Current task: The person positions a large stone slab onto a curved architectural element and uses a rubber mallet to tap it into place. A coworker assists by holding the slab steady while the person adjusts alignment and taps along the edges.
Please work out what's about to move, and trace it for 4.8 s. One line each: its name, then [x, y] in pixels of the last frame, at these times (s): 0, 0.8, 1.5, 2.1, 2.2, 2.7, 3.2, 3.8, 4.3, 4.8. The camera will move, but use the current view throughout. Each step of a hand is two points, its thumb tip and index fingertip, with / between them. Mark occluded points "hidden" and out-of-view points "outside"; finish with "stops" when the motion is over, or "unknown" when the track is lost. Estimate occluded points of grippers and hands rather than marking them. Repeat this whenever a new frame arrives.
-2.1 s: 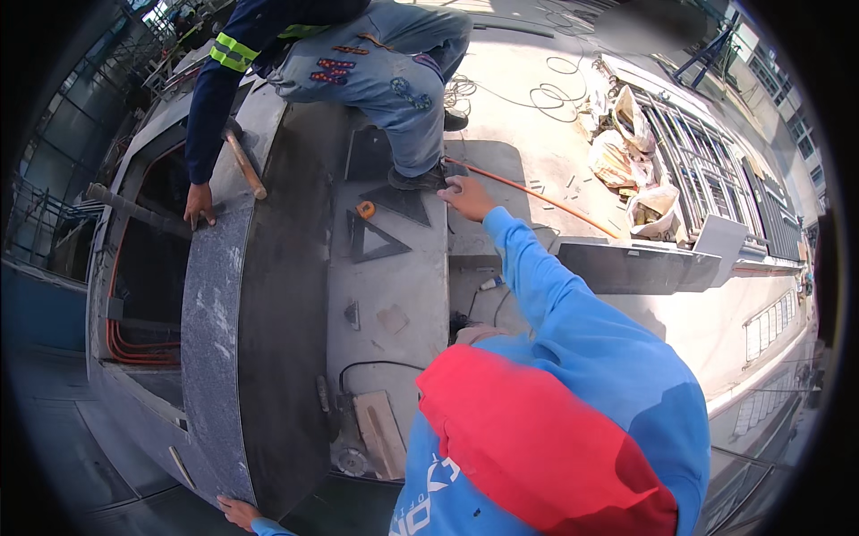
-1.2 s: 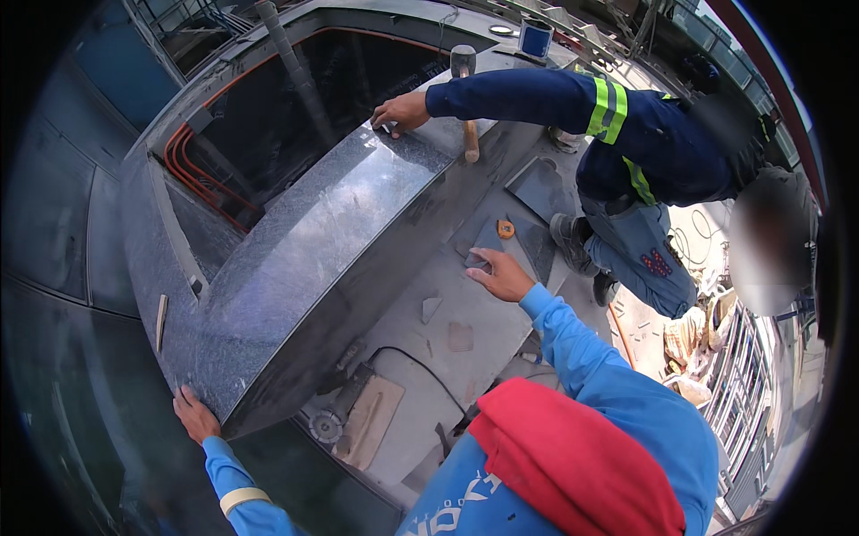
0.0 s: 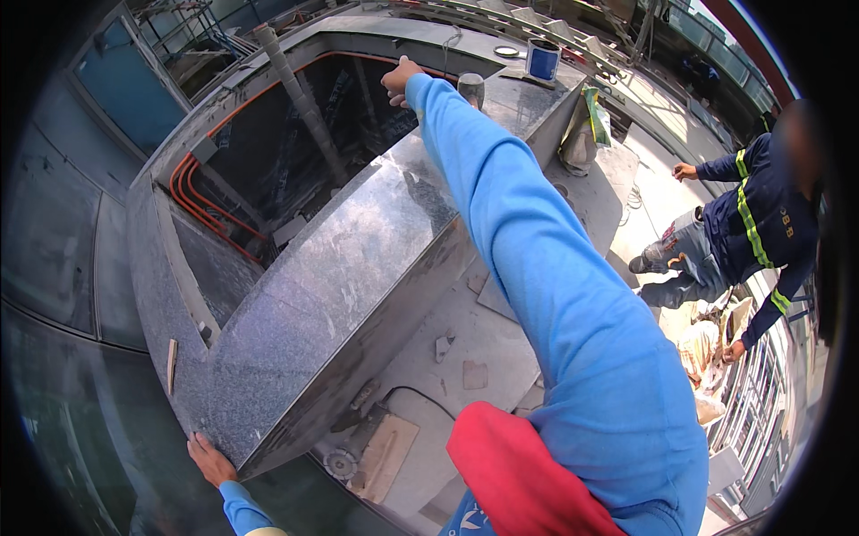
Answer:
long grey granite slab: [325, 290] [323, 292] [319, 294] [313, 296] [319, 280] [338, 259] [326, 291] [294, 329] [267, 368] [263, 374]
right hand: [383, 80]/[404, 62] [365, 190]/[372, 173] [367, 185]/[379, 172] [365, 185]/[378, 171] [365, 189]/[377, 172] [390, 212]/[397, 184] [396, 208]/[403, 184] [379, 231]/[385, 220] [247, 291]/[260, 265] [246, 292]/[264, 270]

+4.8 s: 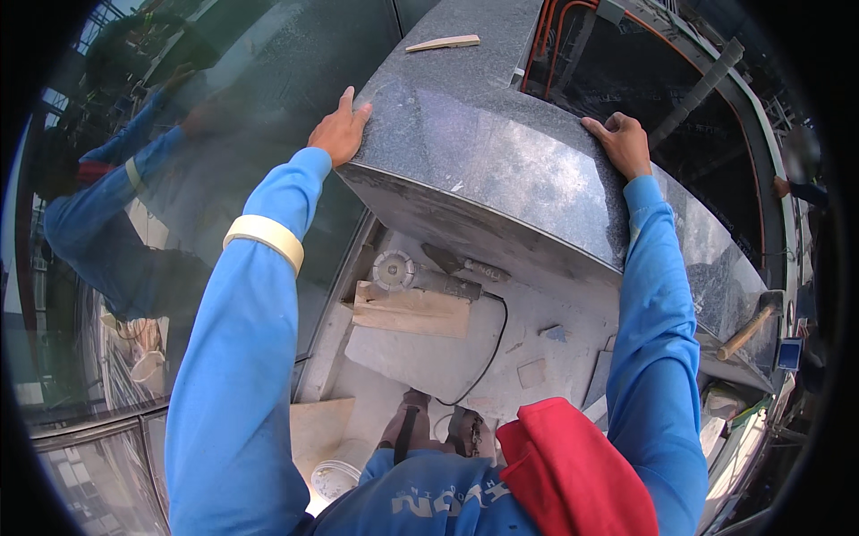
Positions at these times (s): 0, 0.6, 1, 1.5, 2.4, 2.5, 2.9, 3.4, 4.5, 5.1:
long grey granite slab: [503, 163] [504, 157] [510, 156] [502, 158] [531, 192] [529, 190] [492, 160] [525, 173] [548, 185] [576, 185]
left hand: [368, 96]/[353, 88] [371, 102]/[349, 109] [365, 105]/[346, 109] [362, 97]/[359, 115] [333, 174]/[323, 145] [330, 173]/[313, 142] [357, 159]/[358, 150] [343, 150]/[340, 151] [324, 145]/[325, 147] [317, 143]/[320, 144]
right hand: [585, 121]/[608, 135] [585, 122]/[611, 136] [584, 123]/[608, 137] [595, 122]/[619, 141] [614, 129]/[629, 143] [613, 128]/[629, 143] [610, 126]/[624, 140] [592, 120]/[604, 127] [583, 115]/[588, 129] [648, 156]/[653, 170]

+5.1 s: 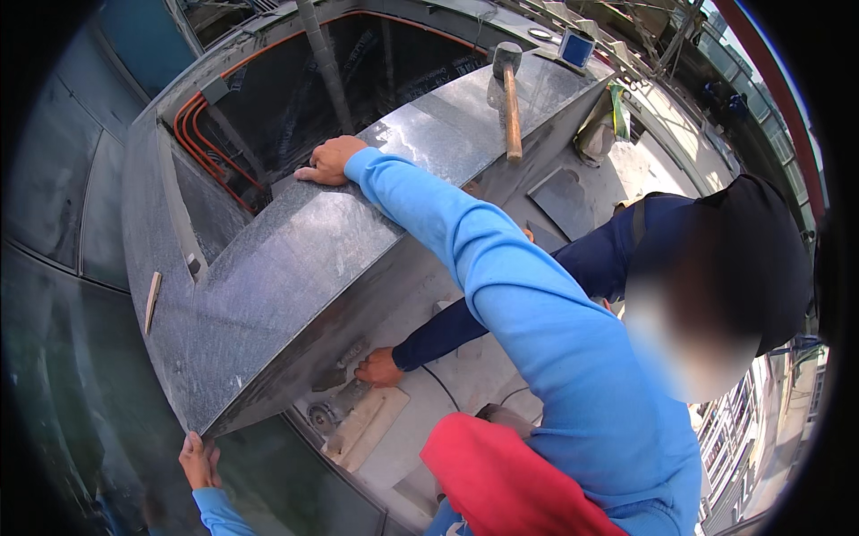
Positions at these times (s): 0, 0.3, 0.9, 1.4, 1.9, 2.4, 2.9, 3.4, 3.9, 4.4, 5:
long grey granite slab: [298, 255] [303, 255] [292, 269] [261, 300] [244, 322] [241, 319] [243, 322] [250, 313] [267, 307] [308, 237] [299, 258]
left hand: [190, 432]/[195, 427] [187, 432]/[191, 426] [187, 431]/[191, 426] [197, 420]/[199, 418] [204, 412]/[208, 407] [205, 413]/[204, 409] [205, 414]/[205, 407] [206, 416]/[209, 414] [198, 422]/[205, 419] stops
right hand: [295, 175]/[317, 167] [297, 176]/[317, 171] [297, 178]/[321, 165] [309, 174]/[321, 154] [226, 247]/[258, 211] [228, 238]/[257, 210] [228, 239]/[258, 211] [222, 248]/[253, 217] [222, 255]/[246, 237] [229, 262]/[238, 244] [349, 96]/[364, 84]

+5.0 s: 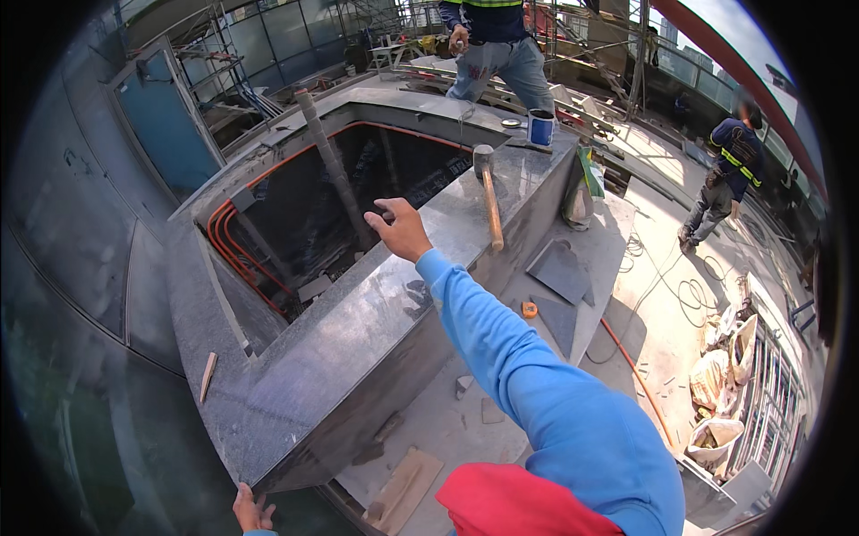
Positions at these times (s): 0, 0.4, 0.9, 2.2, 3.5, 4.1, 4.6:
long grey granite slab: [336, 348] [360, 327] [364, 321] [360, 341] [336, 358] [349, 342] [342, 358]
small white shim: hidden hidden [541, 79] [360, 235] hidden hidden [337, 229]
left hand: [238, 483]/[244, 484] [240, 487]/[242, 487] [233, 487]/[240, 487] [240, 496]/[245, 499] [245, 488]/[250, 491] [272, 342]/[268, 346] [268, 333]/[273, 352]
right hand: [367, 216]/[377, 205] [527, 87]/[526, 102] [544, 63]/[559, 78] [358, 248]/[358, 241] [362, 245]/[365, 243] [358, 251]/[358, 248] [336, 238]/[338, 233]

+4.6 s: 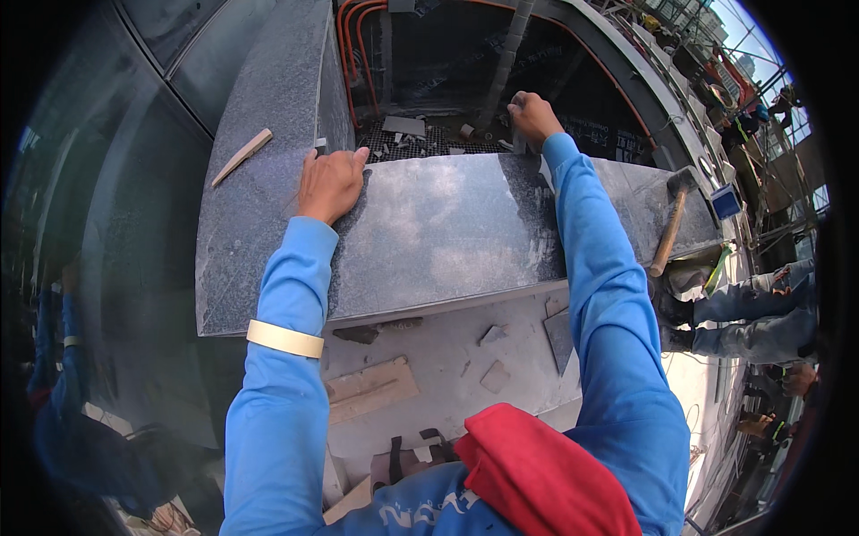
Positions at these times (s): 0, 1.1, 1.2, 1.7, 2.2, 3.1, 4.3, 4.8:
long grey granite slab: [423, 234] [409, 237] [403, 240] [396, 243] [397, 241] [405, 240] stops
small white shim: [517, 99] hidden hidden hidden hidden [432, 152] hidden hidden
left hand: [362, 149]/[348, 174] [368, 156]/[356, 177] [370, 155]/[358, 177] [373, 149]/[362, 165] [376, 152]/[365, 166] [368, 156]/[355, 177] stops
right hand: [510, 107]/[513, 104] [450, 140]/[455, 137] [451, 141]/[453, 138] [460, 133]/[466, 131] [460, 131]/[466, 129] [442, 144]/[444, 136] [437, 146]/[437, 134] [443, 141]/[442, 134]

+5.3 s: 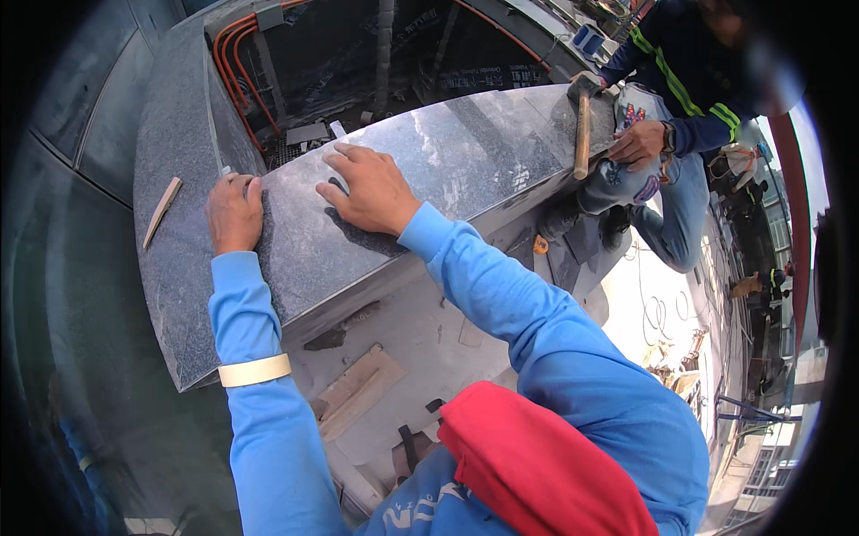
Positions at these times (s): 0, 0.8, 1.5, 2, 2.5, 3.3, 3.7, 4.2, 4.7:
long grey granite slab: [329, 241] [332, 214] [338, 214] [361, 197] [357, 205] [341, 208] [349, 221] stops
left hand: [255, 182]/[247, 180] [220, 271]/[196, 252] [213, 275]/[192, 255] [212, 277]/[189, 256] [223, 276]/[197, 258] [145, 92]/[129, 63] [212, 140]/[197, 125] [211, 135]/[198, 121] [218, 191]/[214, 178]
right hand: [324, 186]/[331, 154] [376, 125]/[390, 109] [389, 115]/[398, 109] [428, 96]/[436, 102] [438, 94]/[444, 98] [445, 91]/[458, 96] [445, 93]/[459, 101] [443, 93]/[457, 103] [440, 92]/[451, 101]

